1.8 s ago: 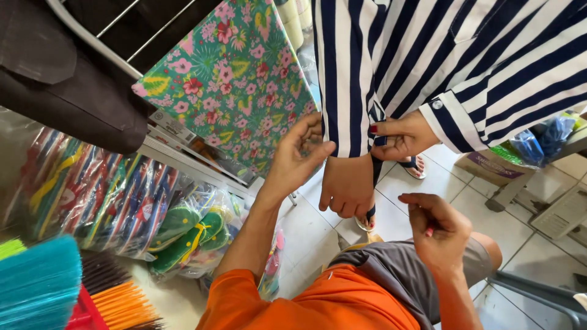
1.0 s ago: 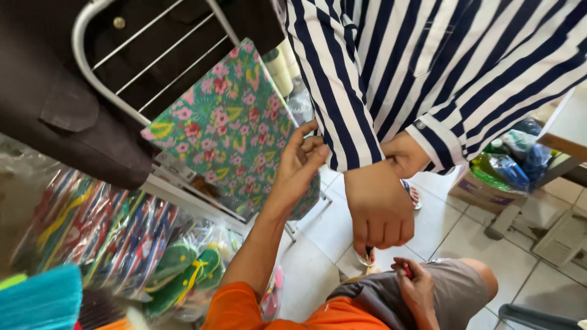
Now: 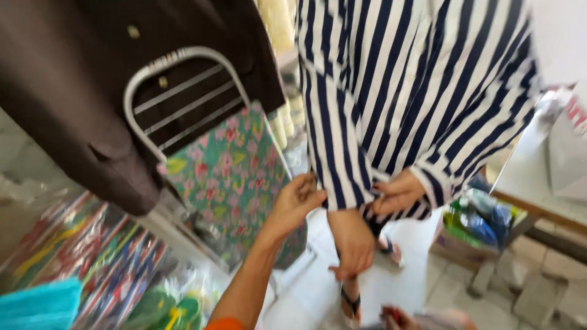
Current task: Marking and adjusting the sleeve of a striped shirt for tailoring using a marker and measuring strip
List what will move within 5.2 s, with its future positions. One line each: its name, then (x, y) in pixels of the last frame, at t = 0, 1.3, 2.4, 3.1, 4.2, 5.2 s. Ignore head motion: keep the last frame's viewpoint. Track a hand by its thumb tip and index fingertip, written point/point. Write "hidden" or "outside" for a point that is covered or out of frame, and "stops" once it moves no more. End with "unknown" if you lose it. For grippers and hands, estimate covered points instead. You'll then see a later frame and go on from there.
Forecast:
red marking pencil: (394, 315) (398, 321) (397, 320) (413, 279) (350, 186) (355, 182)
left hand: (323, 191)/(321, 179) (313, 194)/(308, 183) (294, 195)/(292, 190) (287, 197)/(287, 186) (297, 165)/(306, 167) (313, 191)/(308, 181)
right hand: (387, 317)/(383, 311) (388, 316)/(383, 311) (387, 316)/(381, 311) (394, 268)/(395, 261) (334, 177)/(331, 180) (333, 188)/(338, 182)

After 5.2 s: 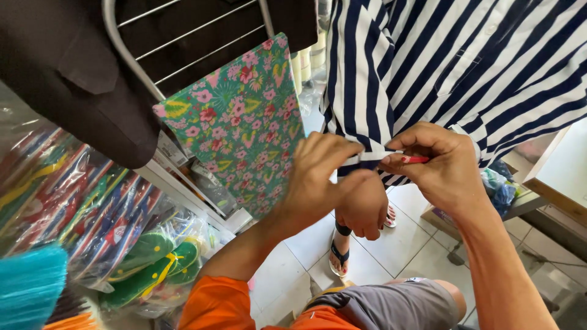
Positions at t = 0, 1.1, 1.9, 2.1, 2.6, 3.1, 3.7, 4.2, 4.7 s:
red marking pencil: (415, 159) (410, 165) (408, 184) (406, 187) (408, 186) (372, 218) (428, 203) (379, 200) (413, 197)
left hand: (367, 167)/(360, 153) (366, 170)/(361, 166) (360, 171)/(353, 171) (358, 171)/(352, 171) (356, 178)/(355, 176) (330, 195)/(341, 180) (319, 170)/(322, 164) (316, 167)/(319, 163) (324, 174)/(331, 171)
right hand: (382, 163)/(392, 156) (379, 175)/(379, 170) (380, 181)/(380, 173) (381, 177)/(379, 171) (375, 182)/(377, 176) (376, 190)/(368, 186) (401, 173)/(406, 170) (353, 187)/(356, 174) (387, 174)/(390, 176)

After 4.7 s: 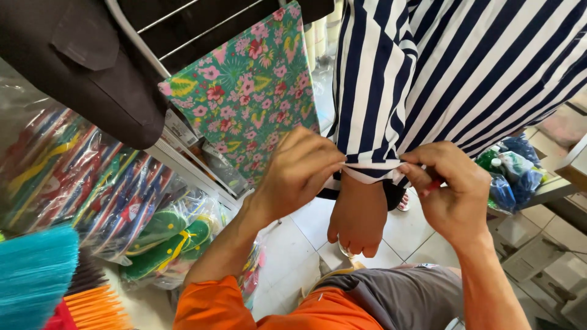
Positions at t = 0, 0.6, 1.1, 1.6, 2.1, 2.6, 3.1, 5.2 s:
red marking pencil: (432, 187) (433, 229) (436, 203) (426, 185) (429, 194) (438, 201) (448, 203) hidden
left hand: (334, 160)/(342, 156) (348, 155)/(353, 153) (361, 156)/(362, 156) (367, 175)/(369, 169) (374, 176)/(371, 176) (385, 178)/(385, 177) (399, 182)/(397, 179) unknown
right hand: (404, 160)/(408, 163) (431, 193)/(401, 173) (397, 171)/(401, 152) (382, 173)/(391, 173) (384, 180)/(390, 176) (392, 181)/(398, 180) (401, 182)/(407, 182) unknown

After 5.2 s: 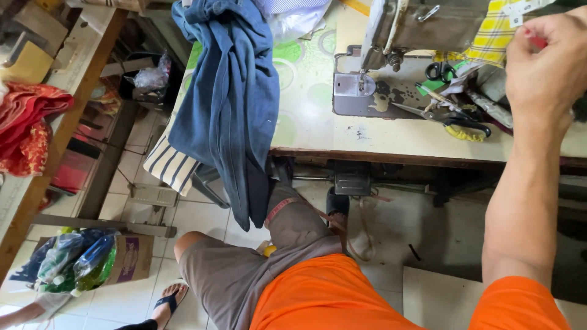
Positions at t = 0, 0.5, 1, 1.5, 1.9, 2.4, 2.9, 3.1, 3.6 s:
red marking pencil: (537, 40) (389, 133) (205, 249) outside outside outside outside outside outside

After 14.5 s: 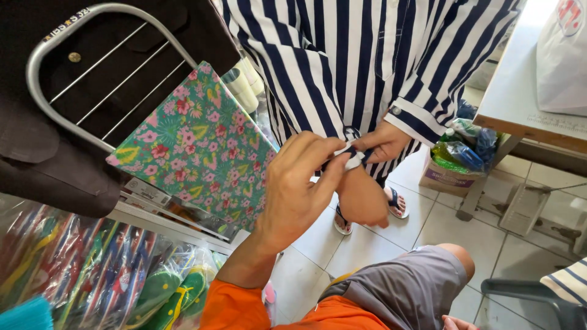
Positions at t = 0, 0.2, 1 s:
left hand: (348, 154)/(347, 147) (329, 162)/(328, 156) (297, 177)/(296, 172)

